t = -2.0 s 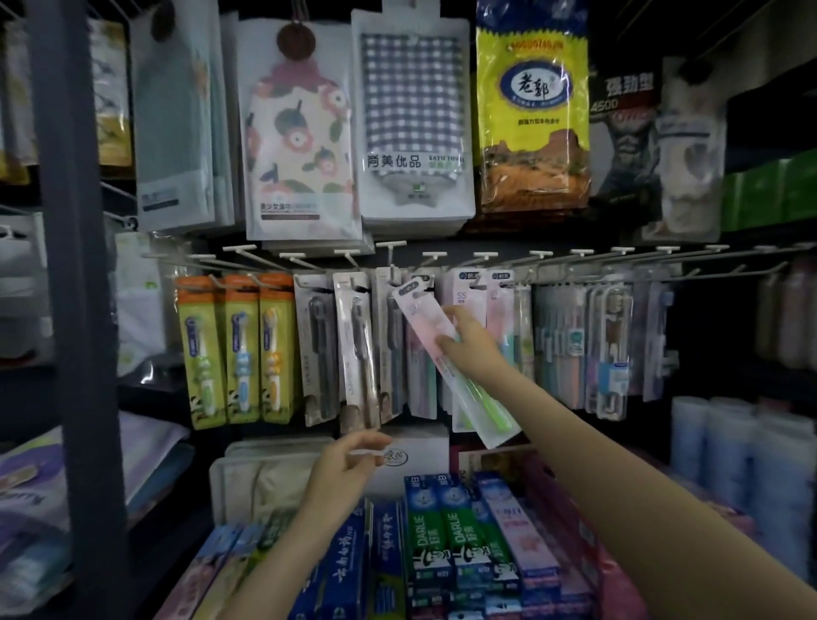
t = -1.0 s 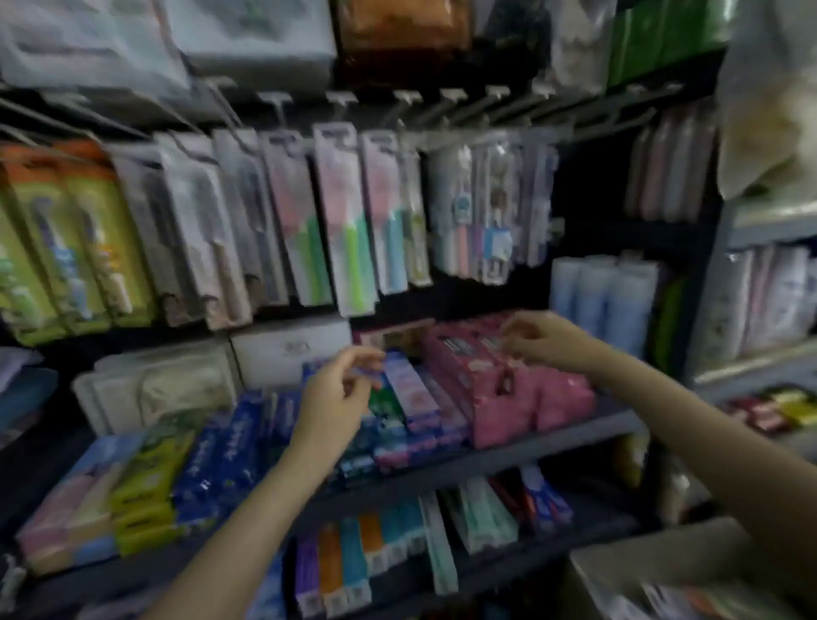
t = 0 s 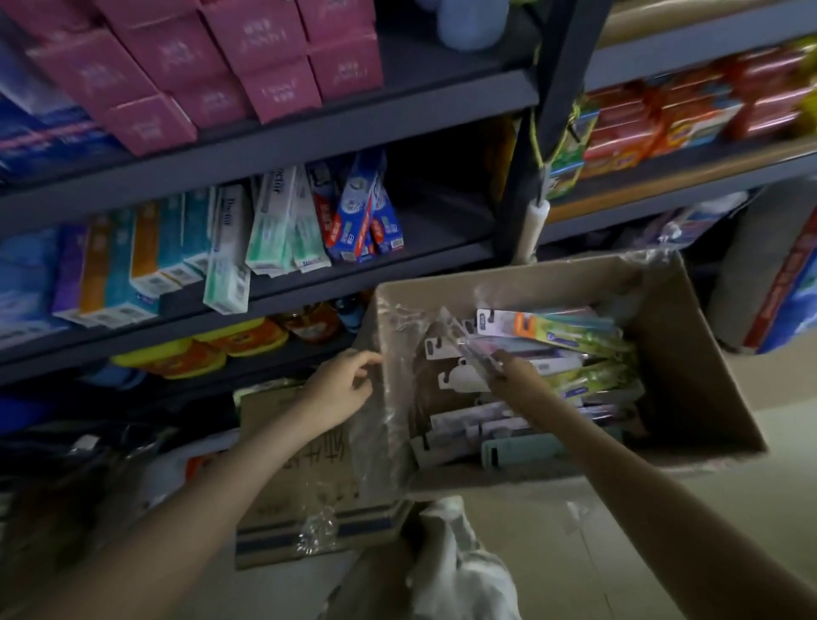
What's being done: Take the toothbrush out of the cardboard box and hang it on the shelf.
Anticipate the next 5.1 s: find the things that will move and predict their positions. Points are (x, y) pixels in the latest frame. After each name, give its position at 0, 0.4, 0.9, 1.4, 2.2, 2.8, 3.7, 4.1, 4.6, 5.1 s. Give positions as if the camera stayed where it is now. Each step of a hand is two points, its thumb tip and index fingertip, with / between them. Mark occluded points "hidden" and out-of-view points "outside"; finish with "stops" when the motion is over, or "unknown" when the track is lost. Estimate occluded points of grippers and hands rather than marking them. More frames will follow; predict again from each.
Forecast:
gray toothbrush in white pack: (470, 348) (452, 348) (372, 342) (260, 302) hidden outside outside hidden hidden hidden
toothbrush in clear rounded case: hidden hidden (497, 370) (435, 236) hidden hidden hidden hidden hidden hidden
left hand: (373, 373)/(389, 354) (425, 317)/(430, 310) (344, 305)/(346, 301) (215, 247)/(210, 238) unknown
right hand: (491, 381)/(489, 360) (485, 365)/(467, 364) (492, 368)/(488, 345) (417, 209)/(397, 207) unknown

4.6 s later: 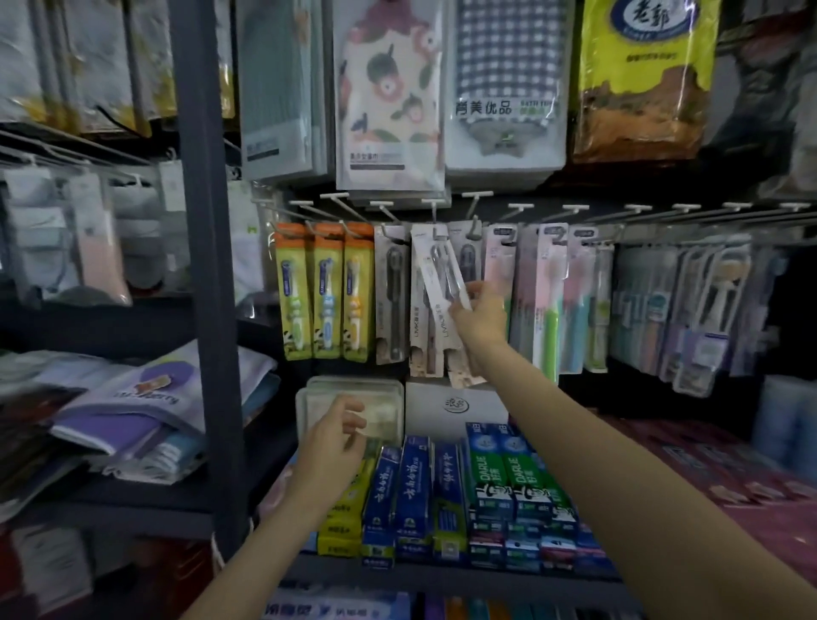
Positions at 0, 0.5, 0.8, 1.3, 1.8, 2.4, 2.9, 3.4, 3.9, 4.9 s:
gray toothbrush in white pack: (449, 307) (429, 297) stops
yellow children's toothbrush pack: outside outside outside outside outside outside outside outside (784, 617) outside
left hand: (360, 428)/(366, 409) (459, 477)/(466, 461) outside outside outside outside outside outside (726, 582)/(723, 550) (750, 375)/(765, 368)
right hand: (453, 301)/(461, 286) (620, 448)/(622, 430) outside outside outside outside outside outside outside (795, 307)/(795, 310)

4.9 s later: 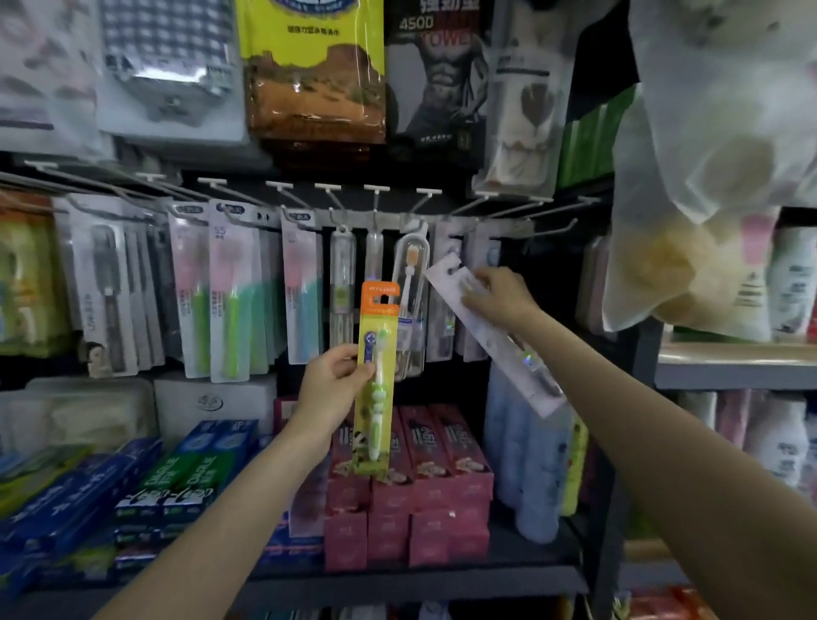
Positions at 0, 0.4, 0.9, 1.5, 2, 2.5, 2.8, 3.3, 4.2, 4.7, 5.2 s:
yellow children's toothbrush pack: (375, 377) (373, 385) (354, 396) (166, 396) outside outside outside outside hidden hidden hidden
dark toothbrush in lavender pack: (495, 335) (476, 311) (462, 303) (450, 297) stops
left hand: (376, 358)/(373, 351) (361, 369)/(366, 361) (345, 381)/(353, 372) (195, 386)/(192, 380) outside outside outside outside outside outside outside
right hand: (466, 293)/(468, 296) (455, 264)/(465, 263) (461, 263)/(474, 258) (245, 407)/(253, 384) outside outside outside (32, 372)/(72, 349) outside outside outside

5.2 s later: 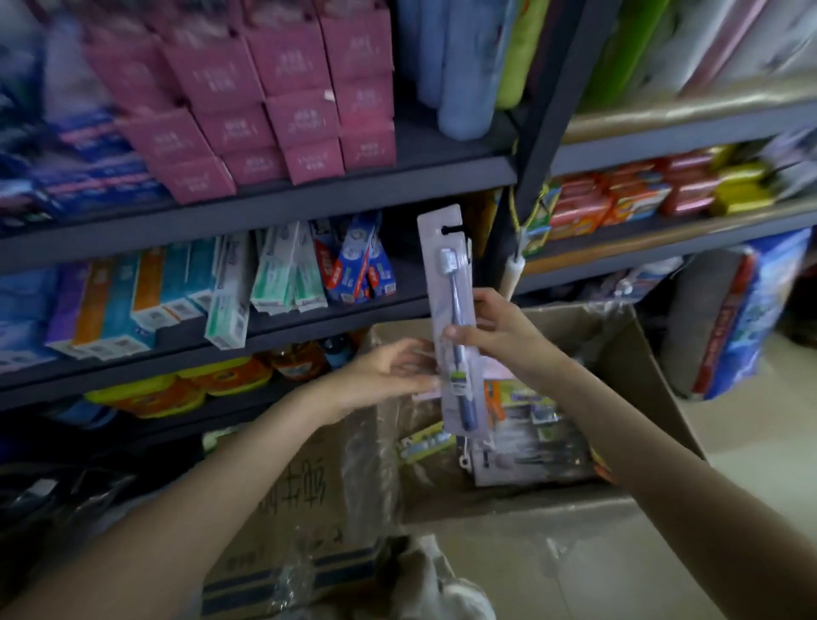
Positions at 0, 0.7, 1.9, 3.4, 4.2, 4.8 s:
blue toothbrush in lavender pack: (452, 320) outside outside outside stops
dark toothbrush in lavender pack: (498, 349) (486, 114) outside stops
blue toothbrush in pink pack: (522, 367) (522, 367) (522, 367) (522, 367) (522, 367) (473, 303)
yellow children's toothbrush pack: (541, 377) (541, 377) (541, 377) (541, 377) (541, 377) (473, 332)
left hand: (439, 382)/(440, 352) (295, 83)/(276, 36) outside (313, 39)/(341, 31) (399, 370)/(405, 362) (451, 364)/(438, 337)
right hand: (442, 334)/(451, 304) (454, 12)/(441, 39) outside outside (544, 398)/(531, 354) (472, 369)/(493, 342)

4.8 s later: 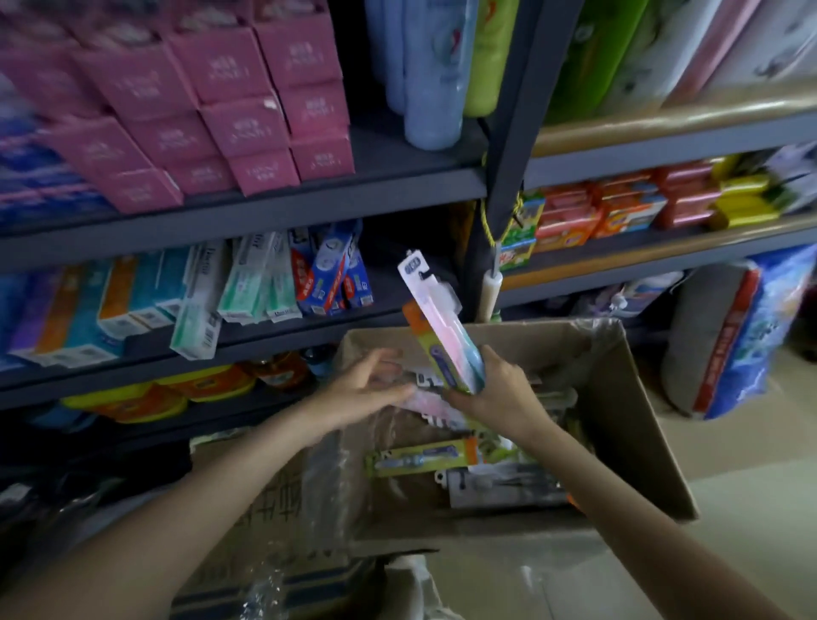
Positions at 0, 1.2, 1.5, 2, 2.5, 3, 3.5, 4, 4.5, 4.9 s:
blue toothbrush in pink pack: (444, 320) outside outside outside outside outside stops
yellow children's toothbrush pack: (440, 352) outside hidden hidden outside outside hidden hidden hidden hidden
right hand: (441, 390)/(466, 361) outside outside unknown

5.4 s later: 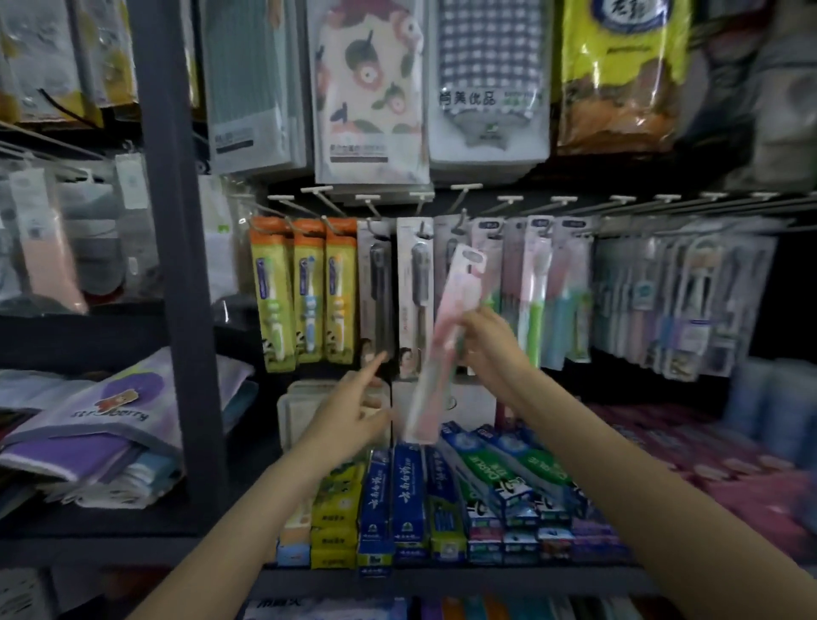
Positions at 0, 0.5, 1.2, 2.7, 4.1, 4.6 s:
coral toothbrush in pink pack: (444, 345) (510, 310) (489, 298) stops
pale pink toothbrush in pink pack: hidden hidden hidden outside (692, 367) (732, 384)
left hand: (393, 402)/(388, 345) (413, 401)/(412, 354) (494, 448)/(502, 428) outside (575, 410)/(587, 399) (576, 430)/(586, 414)
right hand: (448, 324)/(444, 313) (499, 274)/(502, 255) (640, 417)/(640, 401) outside (701, 365)/(701, 340) (731, 385)/(743, 373)

